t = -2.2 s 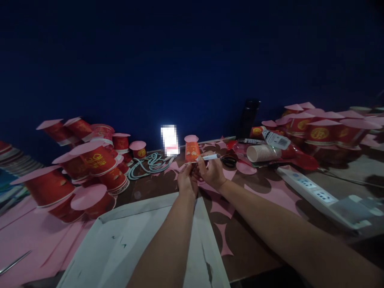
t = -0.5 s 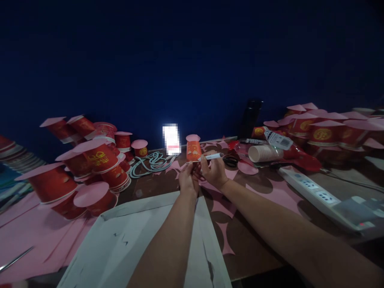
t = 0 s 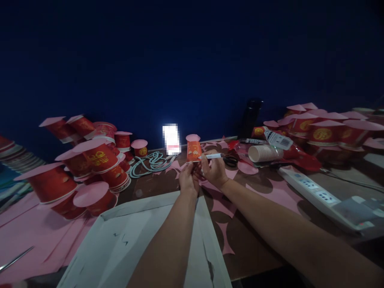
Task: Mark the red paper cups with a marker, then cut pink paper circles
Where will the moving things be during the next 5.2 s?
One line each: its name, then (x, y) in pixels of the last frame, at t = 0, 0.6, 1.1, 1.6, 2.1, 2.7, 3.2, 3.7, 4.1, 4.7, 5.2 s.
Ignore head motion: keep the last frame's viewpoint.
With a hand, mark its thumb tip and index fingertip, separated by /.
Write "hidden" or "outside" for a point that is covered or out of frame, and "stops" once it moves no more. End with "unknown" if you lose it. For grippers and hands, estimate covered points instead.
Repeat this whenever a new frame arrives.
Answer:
right hand: (203, 156)/(202, 157) (204, 156)/(202, 158) (204, 156)/(204, 158) (204, 157)/(203, 157) (204, 156)/(203, 156) (205, 148)/(202, 146) (204, 151)/(202, 149) (203, 157)/(200, 151) (201, 159)/(199, 156) stops

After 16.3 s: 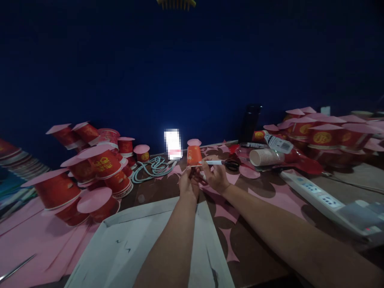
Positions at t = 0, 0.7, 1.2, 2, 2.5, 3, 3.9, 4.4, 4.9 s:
right hand: (203, 162)/(203, 162) (206, 155)/(205, 155) (206, 160)/(203, 153) (201, 164)/(200, 162) stops

